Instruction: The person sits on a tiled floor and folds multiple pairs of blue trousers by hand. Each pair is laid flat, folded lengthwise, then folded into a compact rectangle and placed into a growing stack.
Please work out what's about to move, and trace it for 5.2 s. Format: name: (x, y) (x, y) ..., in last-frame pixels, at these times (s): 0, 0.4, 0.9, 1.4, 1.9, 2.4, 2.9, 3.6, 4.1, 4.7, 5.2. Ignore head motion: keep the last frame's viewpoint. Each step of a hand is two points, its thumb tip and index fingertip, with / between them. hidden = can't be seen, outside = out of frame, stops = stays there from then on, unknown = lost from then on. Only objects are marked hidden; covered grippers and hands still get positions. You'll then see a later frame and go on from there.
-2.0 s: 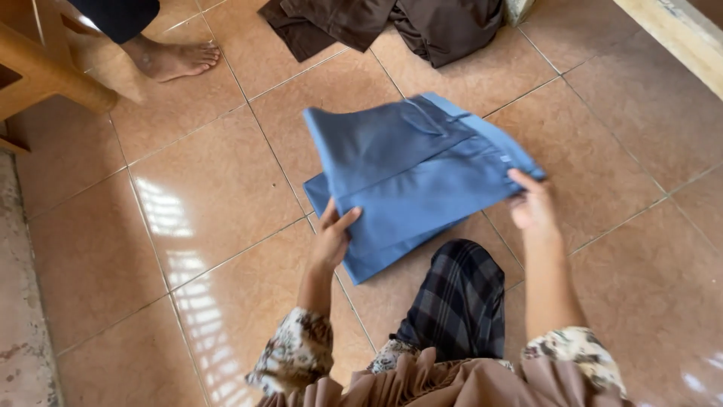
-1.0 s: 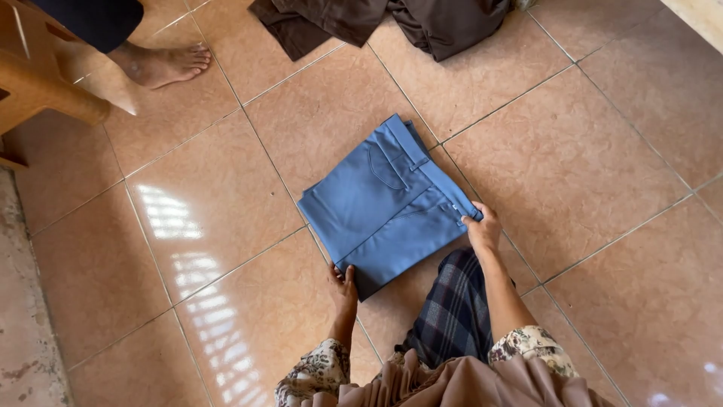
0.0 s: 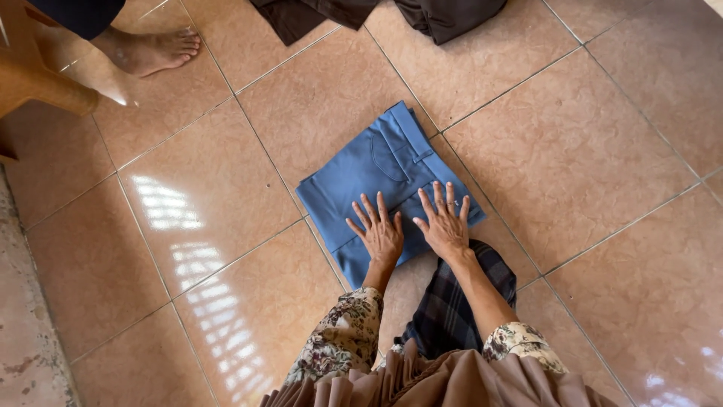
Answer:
blue trousers: hidden hidden hidden outside outside outside outside outside outside outside (668, 345)
left hand: (398, 214)/(379, 194) (438, 207)/(420, 182) (526, 229)/(520, 197) (657, 340)/(677, 309) outside outside outside outside outside (619, 192)/(615, 195) (555, 125)/(550, 133)
right hand: (415, 218)/(420, 191) (460, 215)/(473, 188) (544, 251)/(572, 230) (661, 365)/(706, 370) outside outside outside outside outside (661, 377)/(664, 383) (622, 304)/(628, 310)

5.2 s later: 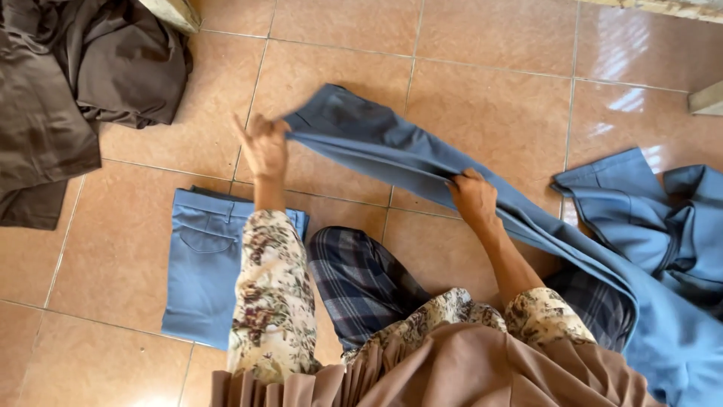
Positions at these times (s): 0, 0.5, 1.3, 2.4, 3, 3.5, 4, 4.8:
blue trousers: (480, 194) (433, 187) (373, 186) (372, 188) (381, 186) stops
left hand: (280, 125)/(284, 133) (332, 198)/(337, 216) (250, 190)/(261, 188) (381, 237)/(383, 224) (380, 230)/(383, 227) (384, 228)/(385, 226) (387, 228)/(388, 228) (391, 230)/(393, 231)
right hand: (449, 187)/(455, 187) (409, 219)/(409, 219) (457, 261)/(445, 244) (489, 199)/(503, 187) (515, 228)/(526, 228) (515, 218)/(525, 219) (525, 239)/(537, 235) (529, 233)/(539, 225)

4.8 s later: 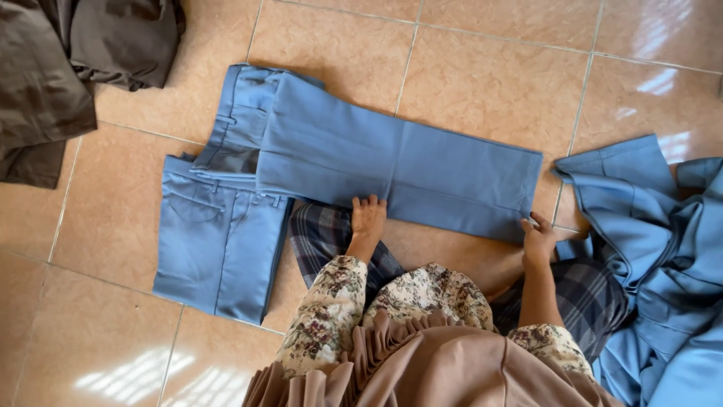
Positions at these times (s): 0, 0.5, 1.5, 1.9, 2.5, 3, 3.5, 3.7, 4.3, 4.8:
blue trousers: (373, 158) (376, 156) (376, 158) (451, 182) (386, 159) (383, 160) (387, 162) (402, 166) (461, 177) (451, 171)
left hand: (378, 207)/(380, 208) (419, 190)/(420, 167) (414, 187)/(409, 178) (527, 223)/(518, 212) (399, 182)/(393, 181) (435, 206)/(437, 182) (398, 213)/(393, 187) (406, 216)/(406, 190) (420, 180)/(430, 183) (378, 185)/(373, 181)
right hand: (524, 218)/(536, 211) (466, 193)/(470, 172) (524, 198)/(549, 193) (663, 225)/(688, 190) (436, 203)/(446, 185) (454, 212)/(454, 194) (513, 223)/(541, 215) (556, 213)/(565, 203) (475, 196)/(485, 164) (446, 236)/(461, 211)

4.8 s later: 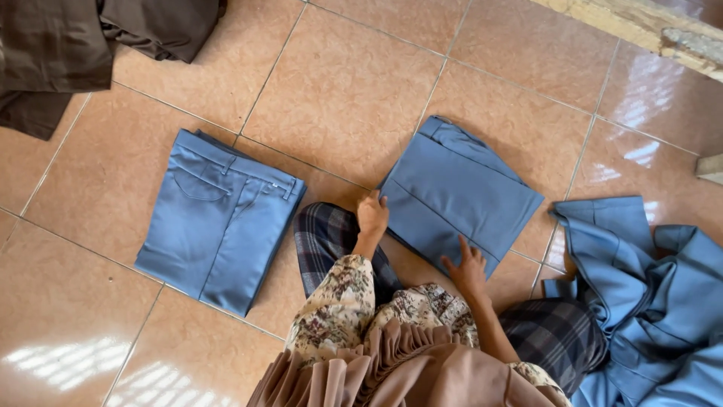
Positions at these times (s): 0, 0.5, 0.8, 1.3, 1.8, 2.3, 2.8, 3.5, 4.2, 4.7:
blue trousers: (458, 198) (460, 205) (452, 210) (457, 174) (458, 191) (443, 212) (410, 193) (226, 225) (216, 219) (216, 219)
left hand: (386, 199)/(380, 195) (396, 213)/(372, 201) (413, 222)/(404, 225) (524, 182)/(504, 155) (430, 238)/(417, 245) (427, 243)/(407, 226) (342, 214)/(335, 194) (218, 301)/(198, 300) (231, 252)/(199, 239) (383, 201)/(371, 174)
right hand: (443, 258)/(460, 237) (441, 276)/(459, 249) (444, 272)/(463, 245) (445, 250)/(451, 239) (454, 258)/(451, 249) (496, 226)/(494, 227) (485, 156)/(488, 144) (295, 199)/(311, 174) (278, 215)/(268, 189) (406, 204)/(415, 175)

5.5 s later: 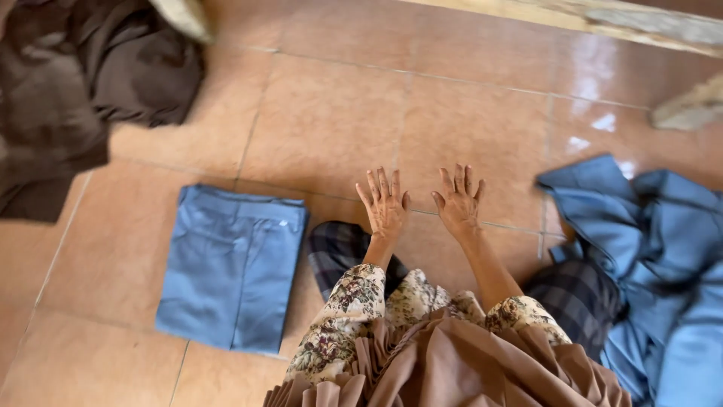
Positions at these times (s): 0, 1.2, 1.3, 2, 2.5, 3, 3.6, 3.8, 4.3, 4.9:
blue trousers: hidden outside outside (722, 356) (707, 356) (648, 312) (668, 325) (647, 329) (633, 326) (635, 321)
left hand: (405, 193)/(393, 170) (647, 304)/(664, 284) (645, 297)/(656, 277) (653, 253)/(648, 246) (595, 195)/(581, 192) (575, 201)/(561, 199) (531, 201)/(528, 201) (514, 208)/(493, 208) (506, 187)/(489, 177) (530, 167)/(512, 140)
right hand: (429, 191)/(439, 167) (669, 315)/(713, 297) (662, 318)/(693, 295) outside (622, 237)/(628, 215) (690, 245)/(710, 258) (596, 240)/(604, 233) (571, 241)/(577, 234) (524, 236)/(524, 235) (565, 281)/(573, 278)

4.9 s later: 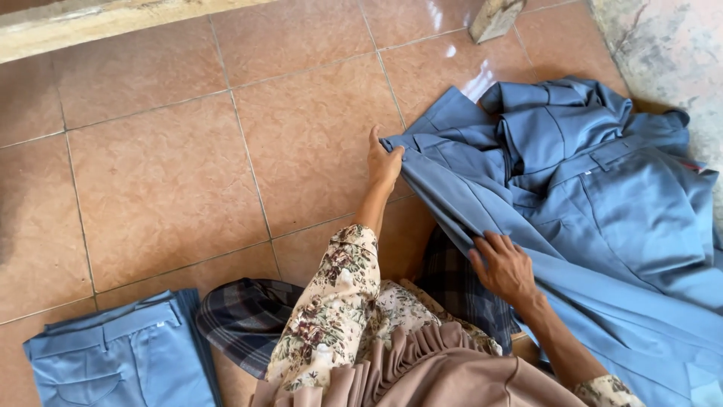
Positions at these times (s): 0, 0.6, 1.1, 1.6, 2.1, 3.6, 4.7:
blue trousers: (537, 260) (419, 122) (370, 197) (307, 188) (273, 214) (242, 192) (249, 221)
left hand: (402, 147)/(376, 126) (246, 82)/(203, 73) (201, 236)/(173, 243) (92, 195)/(50, 201) (220, 240)/(254, 255) (88, 224)/(117, 212) (282, 255)/(262, 241)
right hand: (469, 249)/(476, 241) (442, 111)/(450, 118) (336, 220)/(343, 222) (295, 197)/(299, 192) (263, 239)/(262, 236) (384, 163)/(366, 154) (349, 220)/(360, 211)

